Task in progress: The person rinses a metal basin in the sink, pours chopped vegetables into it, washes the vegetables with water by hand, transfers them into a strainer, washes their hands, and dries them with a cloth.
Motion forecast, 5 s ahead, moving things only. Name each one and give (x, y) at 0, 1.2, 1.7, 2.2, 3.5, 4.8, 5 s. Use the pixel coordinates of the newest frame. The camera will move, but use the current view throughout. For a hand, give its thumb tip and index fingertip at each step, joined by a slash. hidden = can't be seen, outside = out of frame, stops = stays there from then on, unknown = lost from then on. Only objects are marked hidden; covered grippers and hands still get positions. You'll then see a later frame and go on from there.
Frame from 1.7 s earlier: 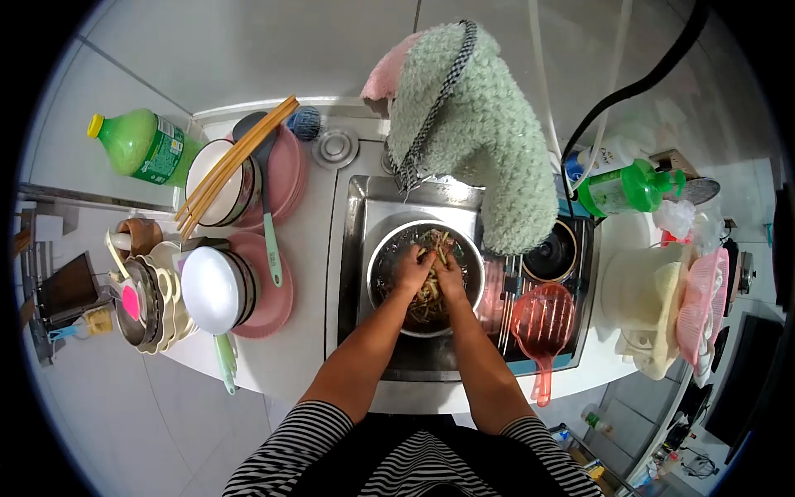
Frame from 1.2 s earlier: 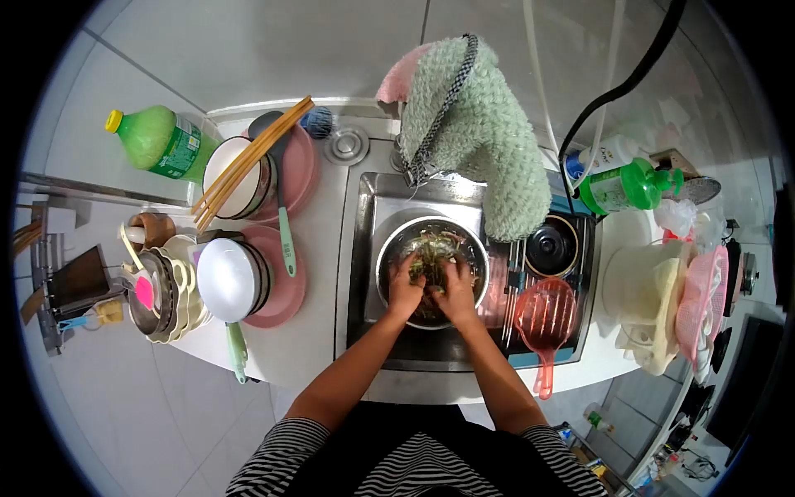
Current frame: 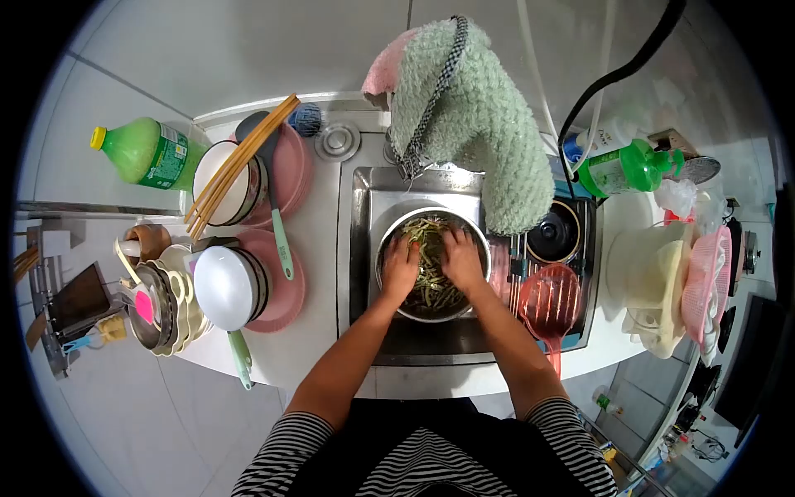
chopped green and red vegetable stems: (430, 263) (428, 284) (431, 280) (432, 260) (456, 269) (556, 293) (549, 288)
left hand: (414, 244)/(406, 232) (420, 251)/(417, 263) (429, 249)/(427, 252) (431, 264)/(426, 256) (453, 283)/(446, 268) (563, 305)/(564, 282) (553, 303)/(551, 282)
right hand: (447, 256)/(446, 236) (446, 253)/(438, 264) (444, 250)/(436, 250) (442, 266)/(449, 257) (465, 280)/(473, 268) (571, 312)/(582, 298) (562, 315)/(576, 298)

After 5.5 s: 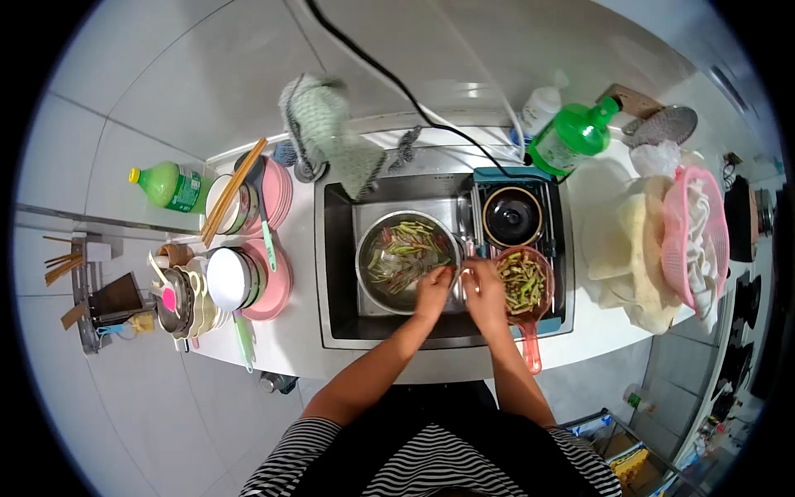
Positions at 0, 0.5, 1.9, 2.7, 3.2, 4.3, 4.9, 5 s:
chopped green and red vegetable stems: (522, 283) (522, 283) (408, 290) (397, 269) (393, 266) (530, 276) (526, 273) (525, 270)
left hand: (447, 270)/(452, 268) (401, 244)/(404, 226) (405, 263)/(406, 270) (387, 256)/(392, 253) (384, 256)/(388, 252) (528, 280)/(530, 270) (533, 289)/(531, 269) (530, 288)/(527, 269)
right hand: (468, 276)/(468, 265) (422, 236)/(421, 225) (399, 262)/(403, 270) (397, 256)/(397, 253) (395, 256)/(392, 251) (537, 287)/(535, 274) (523, 295)/(542, 277) (521, 295)/(539, 278)

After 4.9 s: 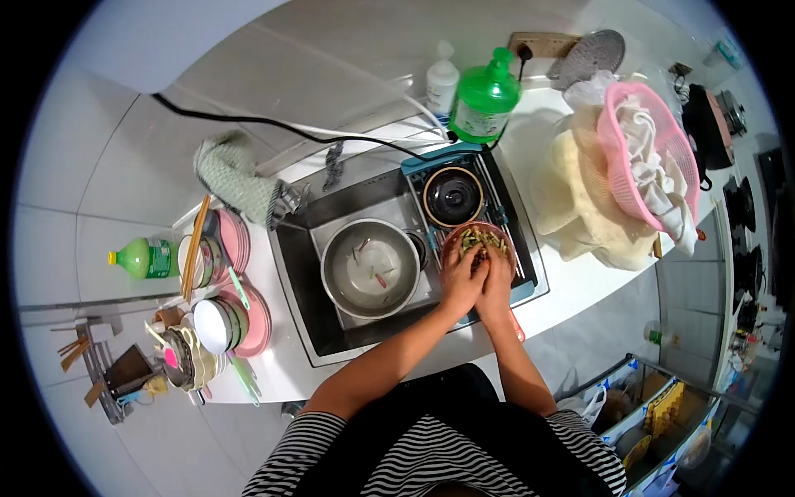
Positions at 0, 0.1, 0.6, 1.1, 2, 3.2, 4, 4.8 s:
left hand: (484, 262)/(478, 243) (482, 262)/(476, 243) (413, 258)/(416, 251) (350, 252)/(343, 252) (373, 277)/(373, 279) (362, 282)/(368, 278) (469, 277)/(467, 257) (366, 288)/(369, 283)
right hand: (476, 270)/(489, 247) (474, 271)/(488, 249) (440, 265)/(440, 255) (369, 251)/(364, 237) (372, 276)/(377, 276) (369, 284)/(366, 275) (483, 276)/(485, 255) (374, 285)/(372, 282)

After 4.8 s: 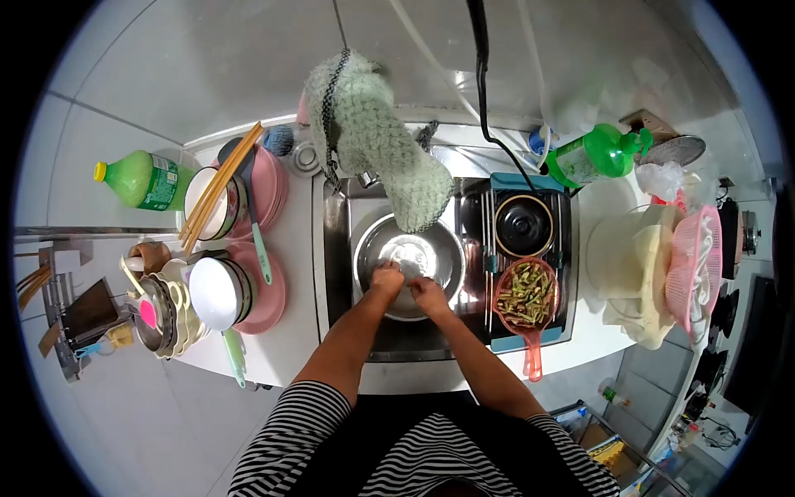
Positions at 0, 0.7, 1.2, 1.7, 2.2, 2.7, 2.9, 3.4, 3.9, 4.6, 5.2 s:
left hand: (394, 282)/(396, 277) (390, 289)/(393, 285) (401, 284)/(400, 281) (397, 282)/(400, 275) (393, 297)/(389, 293) (388, 306)/(389, 304) (384, 305)/(386, 305) (389, 299)/(397, 308) (391, 282)/(399, 295) (384, 268)/(389, 273) (394, 264)/(405, 269)
right hand: (412, 286)/(410, 281) (416, 291)/(417, 282) (403, 291)/(401, 284) (425, 298)/(428, 292) (419, 304)/(422, 300) (471, 326)/(474, 321) (523, 331)/(528, 328) (511, 326)/(515, 326) (428, 266)/(429, 275) (412, 266)/(413, 272) (410, 262)/(415, 269)

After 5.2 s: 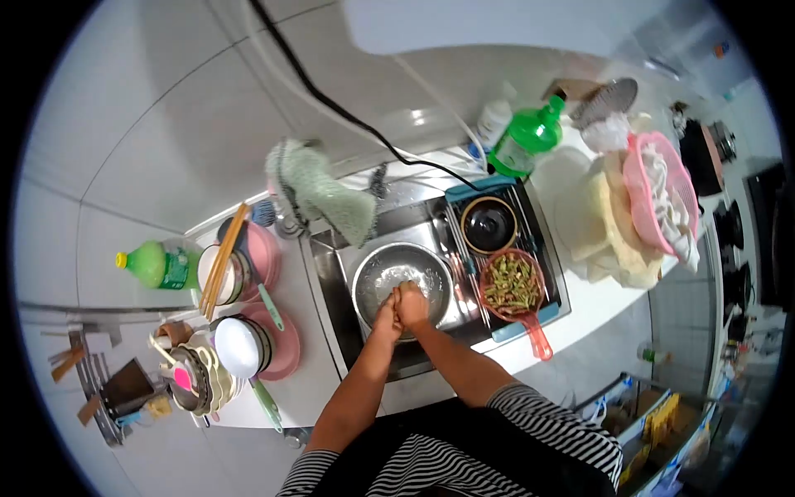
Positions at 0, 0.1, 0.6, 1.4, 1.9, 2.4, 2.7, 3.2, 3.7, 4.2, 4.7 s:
left hand: (387, 292)/(398, 295) (384, 298)/(392, 301) (385, 286)/(401, 296) (371, 292)/(385, 292) (407, 301)/(404, 291) (417, 310)/(414, 293) (392, 307)/(391, 297) (364, 286)/(377, 279) (374, 287)/(381, 275) (382, 293)/(396, 290) (374, 293)/(382, 298)
right hand: (398, 287)/(405, 292) (424, 280)/(428, 284) (384, 288)/(386, 305) (385, 294)/(380, 301) (393, 290)/(388, 298) (401, 291)/(399, 293) (419, 284)/(429, 282) (384, 293)/(373, 299) (371, 299)/(372, 286) (395, 285)/(393, 282) (405, 287)/(401, 294)

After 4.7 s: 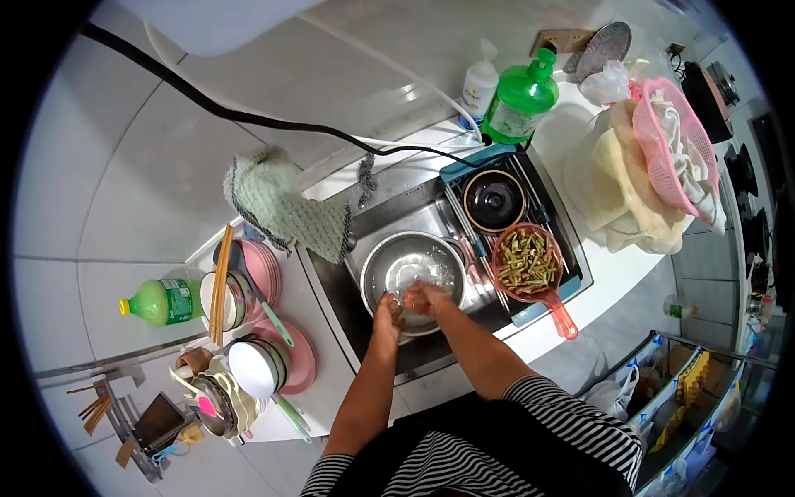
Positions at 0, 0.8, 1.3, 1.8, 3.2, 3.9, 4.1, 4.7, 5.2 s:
left hand: (384, 290)/(393, 292) (388, 285)/(402, 281) (391, 283)/(395, 279) (417, 292)/(415, 280) (404, 287)/(403, 291) (398, 305)/(389, 290) (393, 345)/(377, 323) (388, 360)/(365, 337) (343, 293)/(329, 280)
right hand: (415, 277)/(412, 286) (399, 281)/(407, 283) (385, 292)/(384, 297) (411, 278)/(405, 282) (415, 279)/(421, 282) (400, 298)/(392, 288) (403, 333)/(386, 310) (379, 358)/(366, 332) (398, 323)/(393, 311)

